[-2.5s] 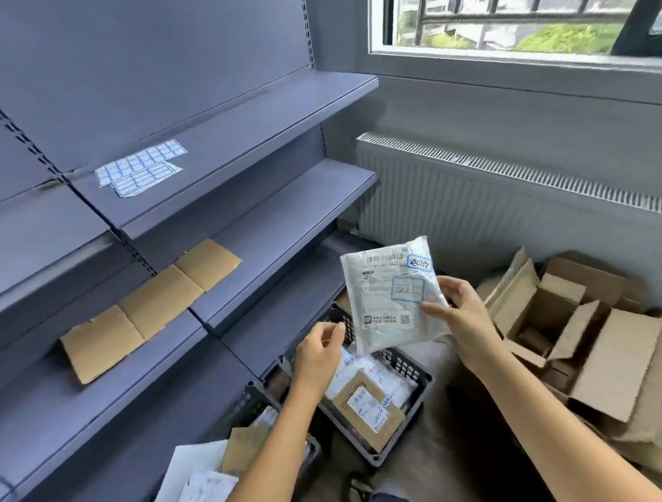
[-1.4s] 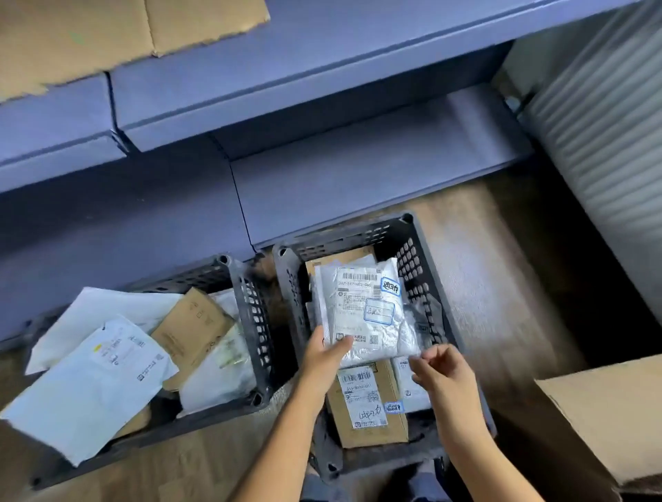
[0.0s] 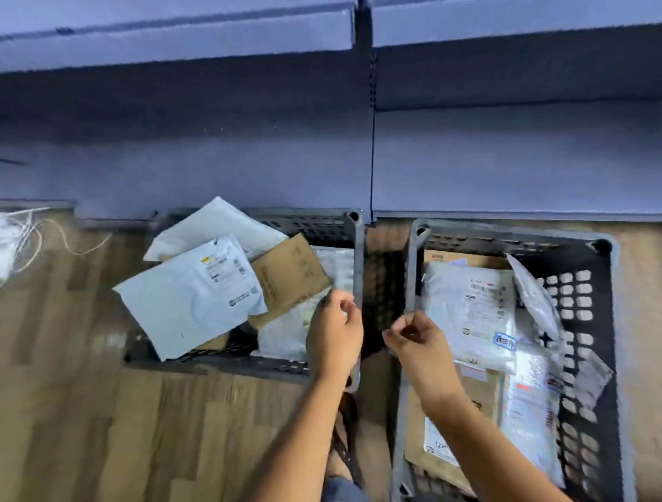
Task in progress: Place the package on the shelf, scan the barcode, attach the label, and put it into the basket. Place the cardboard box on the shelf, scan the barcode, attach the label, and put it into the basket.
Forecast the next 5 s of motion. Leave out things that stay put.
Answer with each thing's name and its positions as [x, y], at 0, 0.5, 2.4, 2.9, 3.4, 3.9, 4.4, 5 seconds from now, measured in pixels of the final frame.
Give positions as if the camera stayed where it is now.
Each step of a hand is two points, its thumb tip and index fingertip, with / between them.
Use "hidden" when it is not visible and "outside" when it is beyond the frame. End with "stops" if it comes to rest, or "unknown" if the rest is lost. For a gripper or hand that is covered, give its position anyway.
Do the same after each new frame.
left hand: [349, 302]/[354, 300] [261, 313]/[266, 310] unknown
right hand: [385, 334]/[394, 335] [285, 289]/[296, 297] unknown

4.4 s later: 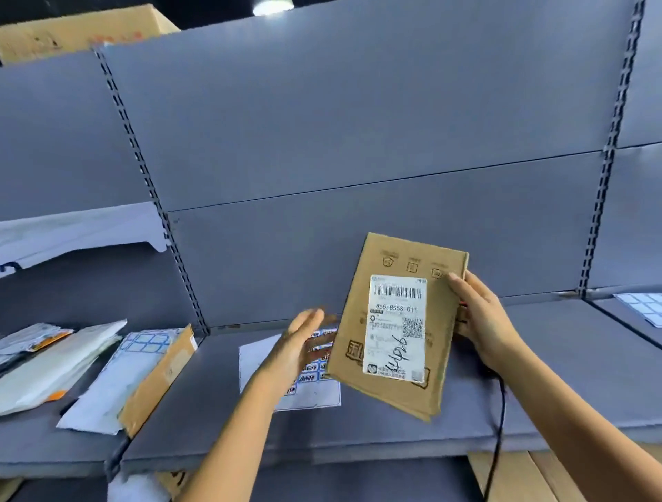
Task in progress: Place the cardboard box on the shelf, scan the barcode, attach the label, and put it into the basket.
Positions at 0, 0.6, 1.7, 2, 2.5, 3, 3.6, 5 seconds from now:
flat brown cardboard box marked 4426: [400, 323] [388, 318] [381, 307] [382, 307] [381, 308] [382, 305] [389, 318] [394, 341]
black and orange barcode scanner: [486, 330] [478, 329] [421, 316] [419, 313] [424, 310] [477, 331] stops
left hand: [328, 306]/[329, 309] [363, 312]/[362, 307] [367, 305]/[366, 297] [367, 305]/[365, 298] [366, 305]/[366, 299] [365, 304]/[364, 297] [368, 306]/[366, 319] [310, 386]/[304, 366]
right hand: [445, 272]/[433, 265] [470, 349]/[487, 352] [409, 343]/[422, 328] [411, 348]/[419, 328] [409, 334]/[425, 323] [468, 332]/[470, 344] [416, 318]/[415, 304] [319, 385]/[342, 344]

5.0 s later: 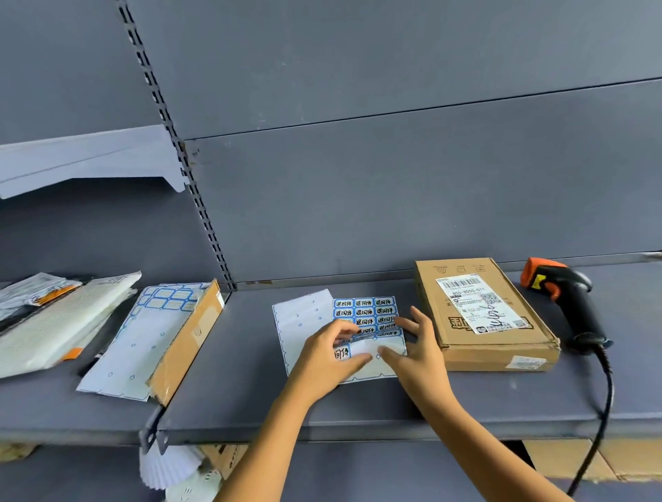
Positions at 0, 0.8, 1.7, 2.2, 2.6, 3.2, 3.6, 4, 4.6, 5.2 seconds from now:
sheet of blue-bordered printed stickers: [368, 333] [371, 319] [378, 315] [376, 316] [375, 309] [379, 311] [376, 316] [369, 325] stops
small blue-bordered sticker label: [343, 353] hidden hidden hidden [354, 341] [346, 336] [340, 331] [344, 330] [370, 338] [443, 291]
left hand: [369, 354]/[359, 331] [378, 358]/[370, 330] [366, 346]/[365, 346] [360, 345]/[360, 351] [346, 339]/[352, 345] [334, 335]/[340, 338] [325, 327]/[331, 330] [335, 324]/[337, 331] [366, 333]/[365, 338] [433, 319]/[417, 290]
right hand: [379, 353]/[404, 307] [370, 341]/[367, 323] [372, 349]/[368, 320] [366, 351]/[368, 320] [371, 346]/[371, 326] [374, 344]/[372, 324] [375, 345]/[404, 309] [376, 333]/[382, 328] [376, 332]/[374, 349] [453, 298]/[453, 315]

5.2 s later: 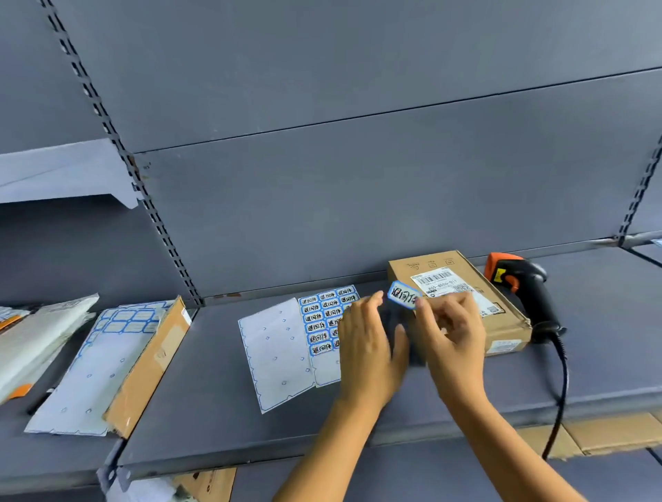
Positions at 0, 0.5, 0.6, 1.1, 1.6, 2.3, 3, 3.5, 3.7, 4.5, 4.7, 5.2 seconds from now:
flat brown cardboard box marked 4426: [458, 300] [456, 305] [453, 307] [451, 306] [451, 305] [451, 305] [443, 298] [491, 277] [552, 284] hidden hidden hidden
small blue-bordered sticker label: [404, 296] [519, 284] [512, 285] [491, 286] [485, 292] [487, 293] [474, 276] [538, 266] [615, 279] hidden hidden hidden
left hand: [399, 323]/[382, 295] [456, 327]/[445, 312] [448, 327]/[440, 314] [474, 299]/[463, 278] [479, 302]/[473, 278] [481, 303]/[487, 282] [465, 291]/[455, 250] [383, 300]/[382, 285] [425, 319]/[436, 315] outside unknown
right hand: [417, 301]/[417, 318] [527, 290]/[532, 295] [525, 288]/[529, 295] [506, 284]/[501, 292] [499, 288]/[496, 295] [502, 287]/[505, 299] [473, 301]/[471, 286] [531, 301]/[535, 271] [608, 322]/[613, 290] unknown

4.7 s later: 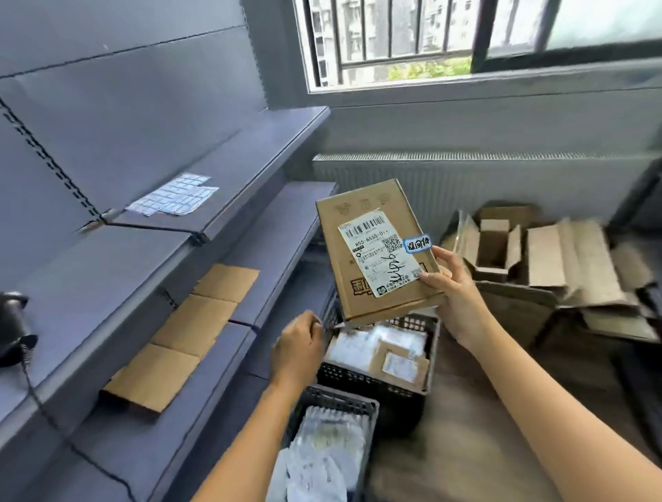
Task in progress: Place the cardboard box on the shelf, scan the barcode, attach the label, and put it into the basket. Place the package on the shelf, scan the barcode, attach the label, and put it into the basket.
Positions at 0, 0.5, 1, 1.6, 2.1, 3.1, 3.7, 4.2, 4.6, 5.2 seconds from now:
flat brown cardboard box marked 4426: [378, 252] [480, 241] [458, 223] [373, 220] [327, 254] [361, 331] [364, 333] [369, 326] stops
small blue-bordered sticker label: [417, 244] [532, 231] [505, 199] [403, 180] [361, 187] [365, 287] [366, 297] [366, 298] hidden hidden
large pale blue plastic mailer: [313, 480] [313, 480] [313, 480] [313, 480] [313, 480] [313, 480] [313, 480] [313, 480] [313, 480] [319, 498]
left hand: [313, 321]/[316, 333] [418, 295]/[420, 307] [425, 259]/[426, 270] [381, 206]/[350, 228] [342, 232]/[315, 267] [364, 321]/[351, 328] [365, 336]/[357, 346] [349, 385]/[344, 396] [329, 463]/[319, 477] outside
right hand: [417, 276]/[421, 249] [536, 261]/[538, 236] [509, 224]/[507, 203] [411, 201]/[401, 192] [366, 219]/[367, 221] [397, 311]/[399, 308] [392, 316]/[394, 313] [368, 335]/[371, 334] [352, 410]/[353, 412] [345, 459]/[347, 460]

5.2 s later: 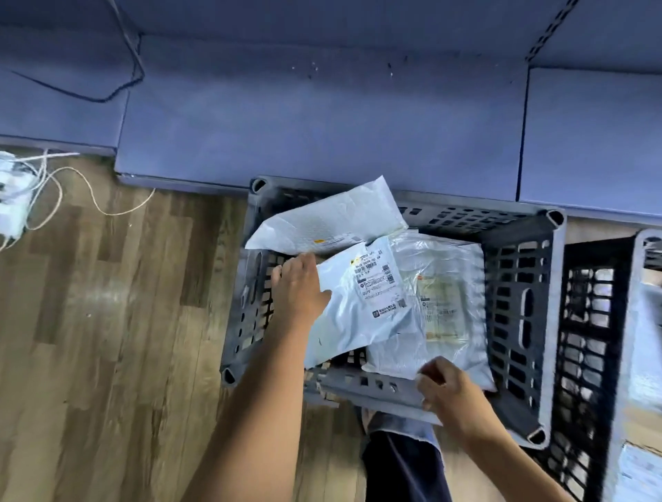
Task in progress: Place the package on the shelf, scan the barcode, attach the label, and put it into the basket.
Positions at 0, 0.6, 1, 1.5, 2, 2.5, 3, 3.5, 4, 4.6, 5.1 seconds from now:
large pale blue plastic mailer: [352, 300] [334, 289] [170, 280] hidden hidden hidden hidden hidden hidden hidden hidden
left hand: [328, 284]/[310, 255] [314, 287]/[317, 294] unknown

